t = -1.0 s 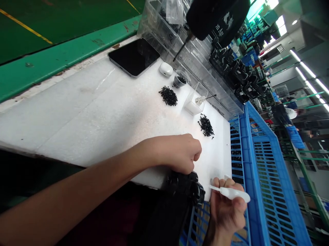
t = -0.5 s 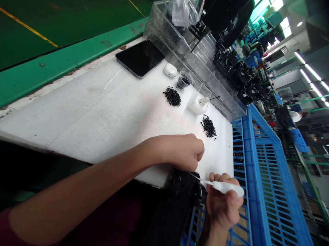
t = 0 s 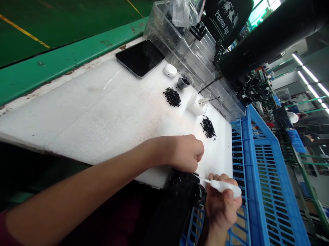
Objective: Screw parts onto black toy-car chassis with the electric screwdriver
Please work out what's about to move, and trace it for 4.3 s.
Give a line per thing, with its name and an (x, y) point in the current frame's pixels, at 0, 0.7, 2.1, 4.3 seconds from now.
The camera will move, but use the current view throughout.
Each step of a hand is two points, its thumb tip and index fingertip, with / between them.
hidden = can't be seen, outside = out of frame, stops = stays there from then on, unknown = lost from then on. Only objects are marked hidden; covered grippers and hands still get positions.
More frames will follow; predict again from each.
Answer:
white squeeze bottle with thin nozzle: (225, 187) (234, 155) (235, 142) (232, 142)
thin applicator stick: (211, 100) (211, 100) (206, 128) (197, 124)
left hand: (188, 164)/(195, 169) (191, 155)/(196, 157) unknown
right hand: (228, 189)/(221, 185) (225, 149)/(232, 149) (226, 130)/(218, 133) (210, 126)/(202, 127)

